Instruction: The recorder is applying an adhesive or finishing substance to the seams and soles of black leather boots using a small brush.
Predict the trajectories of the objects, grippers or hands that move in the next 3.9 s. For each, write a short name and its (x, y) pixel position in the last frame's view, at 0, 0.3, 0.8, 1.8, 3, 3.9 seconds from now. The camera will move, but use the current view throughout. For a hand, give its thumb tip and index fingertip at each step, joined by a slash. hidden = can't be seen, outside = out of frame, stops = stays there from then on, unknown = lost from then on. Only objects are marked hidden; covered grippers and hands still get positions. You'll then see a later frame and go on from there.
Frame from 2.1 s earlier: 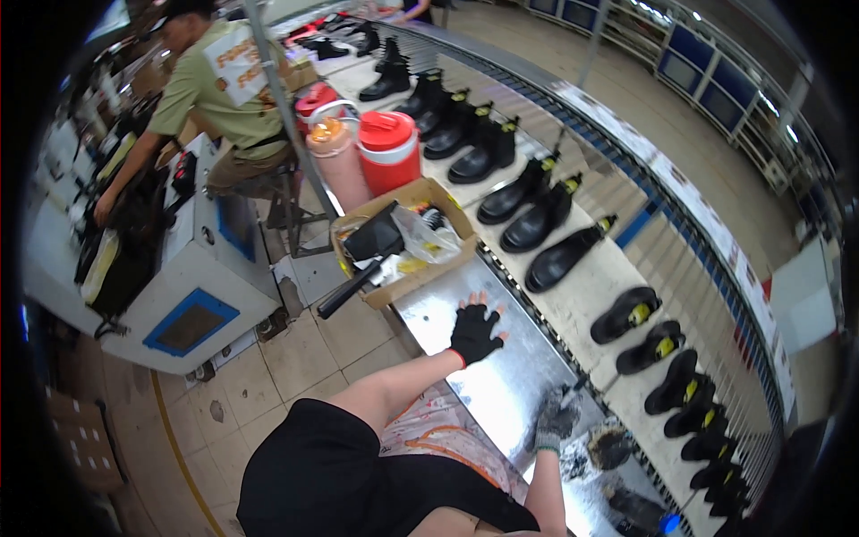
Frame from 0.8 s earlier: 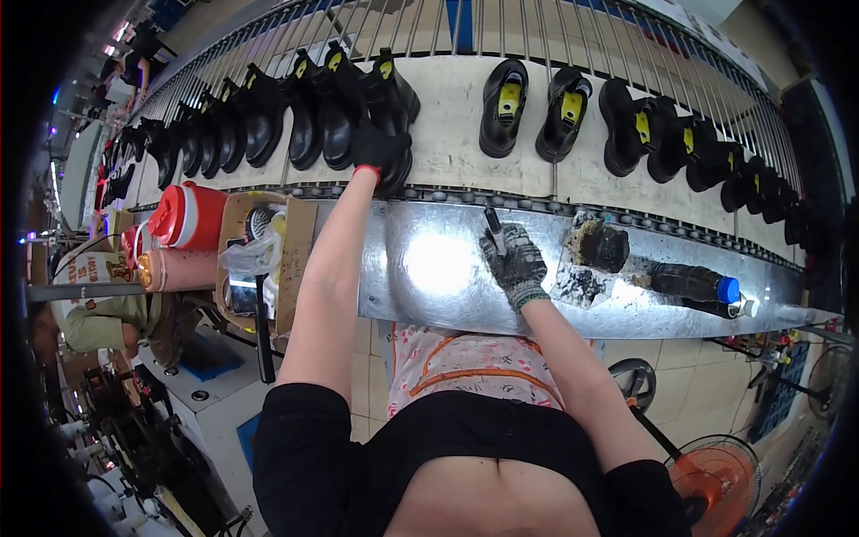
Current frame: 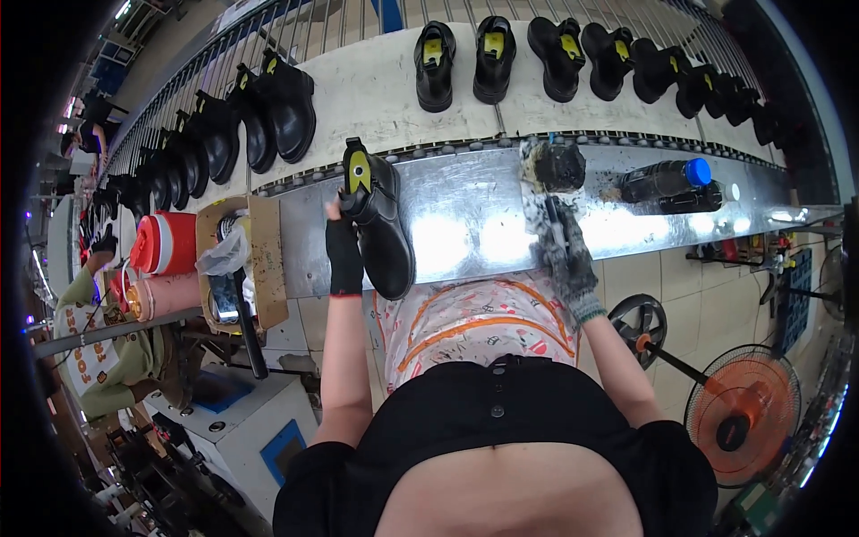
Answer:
black leather ankle boot with yellow tag: (380, 222) (383, 217) (367, 218) (360, 223) (340, 216) (352, 204)
small syringe-like applicator brush: (554, 222) (552, 222) (545, 227) (444, 179) (398, 205) (464, 227)
left hand: (336, 205)/(352, 189) (325, 137)/(371, 131) (293, 158)/(345, 196) (319, 190)/(365, 216) (259, 193)/(304, 210) (263, 175)/(301, 184)
right hand: (544, 235)/(558, 208) (555, 240)/(557, 223) (545, 250)/(546, 242) (470, 242)/(457, 202) (421, 238)/(415, 227) (473, 227)/(469, 234)

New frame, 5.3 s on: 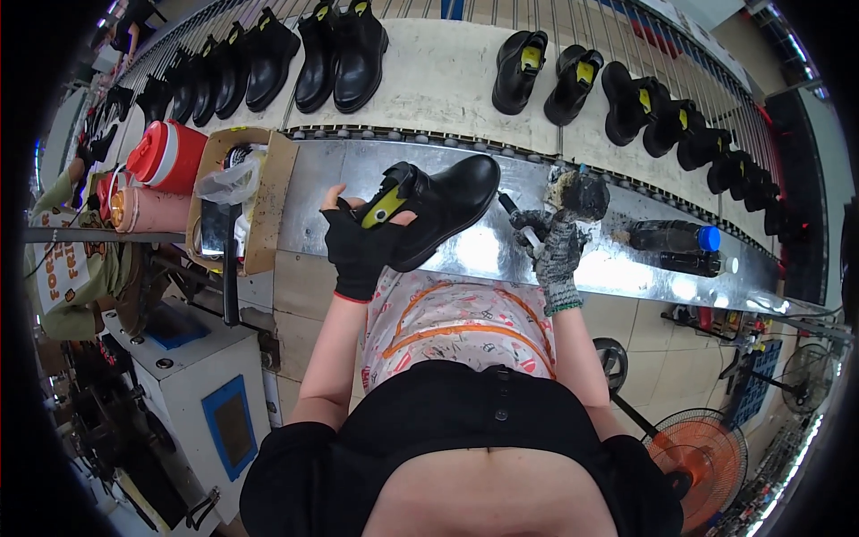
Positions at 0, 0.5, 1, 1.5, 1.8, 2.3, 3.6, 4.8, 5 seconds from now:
black leather ankle boot with yellow tag: (432, 212) (453, 222) (456, 221) (463, 212) (462, 206) (460, 148) (482, 67) stops
small syringe-like applicator brush: (519, 220) (513, 237) (522, 259) (540, 276) (542, 272) (571, 255) (485, 181) stops
left hand: (407, 215)/(343, 188) (432, 261)/(394, 211) (444, 266)/(436, 227) (449, 243)/(451, 224) (440, 228)/(452, 220) (436, 155)/(446, 148) (447, 180)/(435, 151) (447, 185)/(435, 158) (443, 186)/(432, 160)
right hand: (554, 210)/(518, 220) (526, 246)/(513, 239) (532, 269)/(522, 262) (556, 313)/(545, 302) (561, 310)/(550, 300) (561, 268)/(568, 253) (475, 202)/(480, 190) (483, 197)/(490, 194) (481, 197)/(489, 193)

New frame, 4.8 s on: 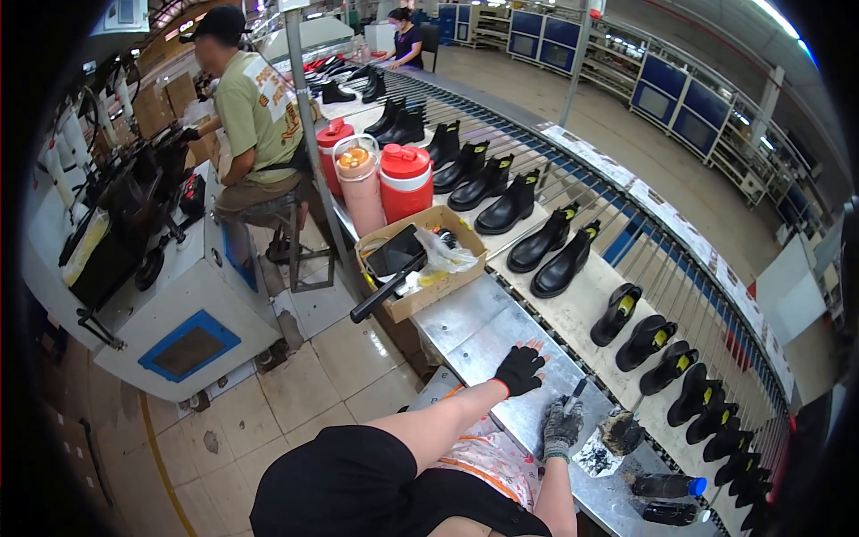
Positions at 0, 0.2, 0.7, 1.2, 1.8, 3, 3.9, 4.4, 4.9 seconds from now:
black leather ankle boot with yellow tag: (564, 263) (564, 263) (564, 263) (564, 263) (564, 263) (541, 343) (568, 370) (568, 370) (559, 366)
small syringe-like applicator brush: (573, 396) (572, 394) (571, 396) (569, 396) (568, 450) (563, 418) (589, 467) (596, 464) (596, 467)
left hand: (541, 378)/(547, 355) (538, 376)/(544, 355) (536, 377)/(542, 355) (537, 376)/(543, 355) (533, 384)/(541, 360) (539, 351)/(536, 323) (536, 389)/(499, 417) (591, 245)/(607, 264) (587, 299)/(575, 335)
right hand: (559, 401)/(562, 403) (559, 400)/(563, 402) (556, 401)/(564, 401) (557, 402)/(561, 403) (572, 441)/(562, 443) (548, 416)/(553, 413) (581, 472)/(589, 462) (593, 464)/(597, 459) (598, 463)/(604, 459)

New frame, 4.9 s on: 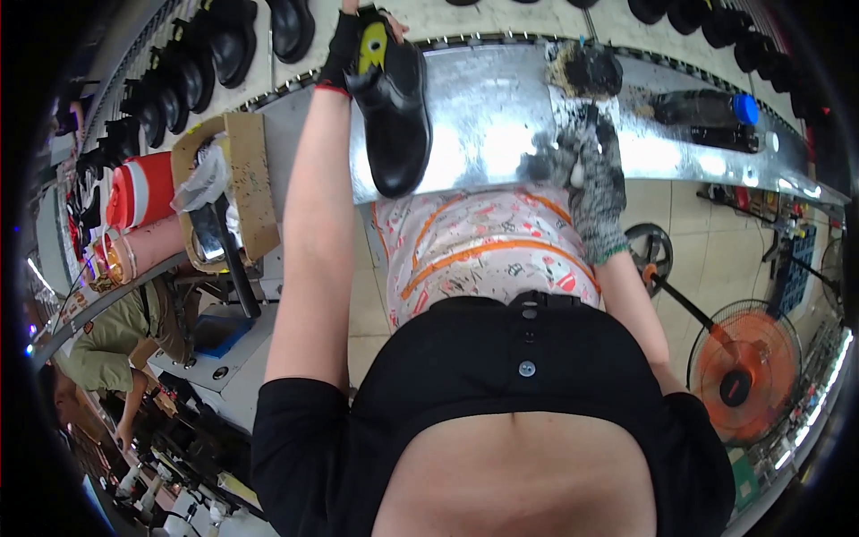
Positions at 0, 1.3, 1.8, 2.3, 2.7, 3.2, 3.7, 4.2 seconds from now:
black leather ankle boot with yellow tag: (392, 107) (390, 96) (378, 98) (345, 92) (345, 95) (346, 95) (348, 96) (364, 88)
small syringe-like applicator brush: (585, 141) (474, 53) (466, 55) (422, 77) (425, 97) (453, 123) (473, 133) (495, 121)
left hand: outside/(392, 35) (239, 127)/(371, 104) (235, 118)/(359, 96) (219, 107)/(303, 84) (220, 104)/(288, 84) (219, 93)/(282, 70) (216, 88)/(282, 66) (271, 63)/(274, 60)
right hand: (583, 139)/(587, 120) (508, 140)/(494, 85) (506, 126)/(491, 90) (455, 133)/(435, 115) (454, 138)/(443, 129) (477, 137)/(470, 148) (492, 128)/(478, 141) (512, 107)/(495, 123)

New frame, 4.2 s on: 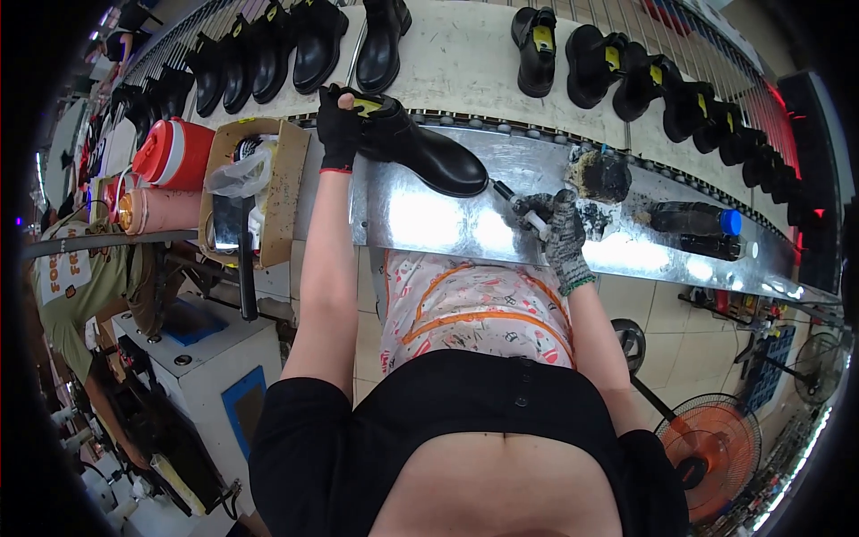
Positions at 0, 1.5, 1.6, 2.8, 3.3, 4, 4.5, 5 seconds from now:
black leather ankle boot with yellow tag: (416, 145) (461, 195) (461, 196) (462, 177) (484, 53) (487, 43) stops
black leather ankle boot with yellow tag: (381, 43) (381, 43) (381, 43) (381, 43) (381, 43) (392, 15) (372, 54) (396, 172)
small syringe-like applicator brush: (518, 205) (521, 226) (523, 230) (604, 268) (560, 206) (547, 202) (545, 192) (577, 202)
left hand: (346, 91)/(345, 88) (445, 251)/(418, 208) (447, 253)/(422, 208) (441, 216)/(447, 190) (477, 66)/(466, 55) (415, 59)/(377, 40) (412, 88)/(385, 76) (435, 184)/(416, 163)
right hand: (536, 197)/(517, 207) (523, 232)/(518, 226) (526, 233)/(520, 228) (659, 252)/(615, 230) (532, 222)/(544, 211) (517, 216)/(535, 199) (522, 205)/(545, 175) (569, 207)/(589, 182)

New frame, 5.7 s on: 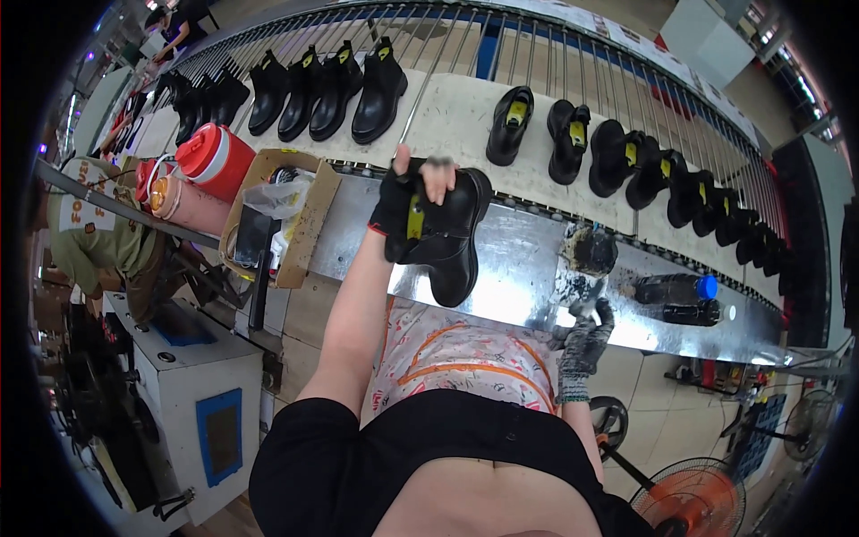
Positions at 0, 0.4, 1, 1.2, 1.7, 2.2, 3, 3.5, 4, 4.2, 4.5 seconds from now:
black leather ankle boot with yellow tag: (443, 235) (458, 234) (463, 235) (463, 234) (459, 231) (435, 216) (425, 211) (425, 213) (435, 210) (442, 209) (441, 214)
small syringe-like applicator brush: (588, 302) (568, 254) (517, 228) (517, 227) (514, 222) (484, 213) (470, 235) (487, 268) (507, 282) (516, 283) (526, 277)
left hand: (397, 143)/(426, 198) (393, 172)/(426, 223) (400, 180)/(431, 231) (403, 179)/(436, 230) (398, 172)/(431, 224) (373, 142)/(407, 190) (356, 136)/(392, 173) (360, 131)/(394, 162) (389, 130)/(408, 144) (412, 140)/(401, 135) (422, 159)/(391, 141)
right hand: (581, 312)/(601, 302) (572, 292)/(569, 277) (515, 288)/(518, 256) (514, 285)/(517, 254) (512, 277)/(514, 250) (491, 260)/(484, 240) (484, 261)/(471, 261) (502, 280)/(494, 289) (536, 274)/(508, 284) (519, 289)/(515, 280) (556, 270)/(528, 278)

